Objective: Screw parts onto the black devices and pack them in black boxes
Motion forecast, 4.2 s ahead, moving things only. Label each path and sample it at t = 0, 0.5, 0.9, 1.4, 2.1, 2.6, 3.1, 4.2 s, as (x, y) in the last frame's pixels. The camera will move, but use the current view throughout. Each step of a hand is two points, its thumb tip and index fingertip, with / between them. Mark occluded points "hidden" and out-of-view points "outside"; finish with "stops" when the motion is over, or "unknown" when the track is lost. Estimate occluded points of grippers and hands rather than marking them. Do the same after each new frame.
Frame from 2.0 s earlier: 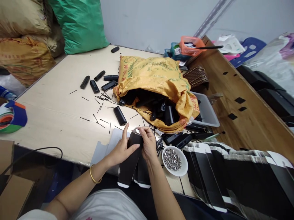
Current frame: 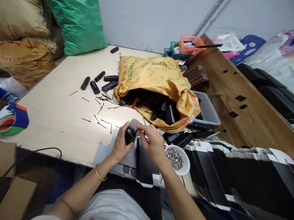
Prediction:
black cardboard box: (130, 135) (127, 132) (126, 132) (100, 142) stops
black plastic device with row of slots: hidden hidden hidden hidden (140, 111) (131, 130) (133, 134) (136, 149)
small metal screw: hidden hidden hidden hidden hidden (146, 140) (147, 144) (153, 153)
left hand: (132, 139)/(128, 122) (135, 139)/(128, 125) (132, 137)/(125, 126) (132, 142)/(134, 130) (136, 115)/(139, 107) (136, 133)/(134, 126) (134, 130)/(136, 130) (132, 151)/(134, 149)
right hand: (140, 132)/(137, 128) (131, 132)/(130, 130) (129, 137)/(125, 132) (149, 145)/(148, 136) (176, 153)/(174, 153) (150, 143)/(149, 143) (150, 144)/(148, 145) (158, 157)/(156, 153)

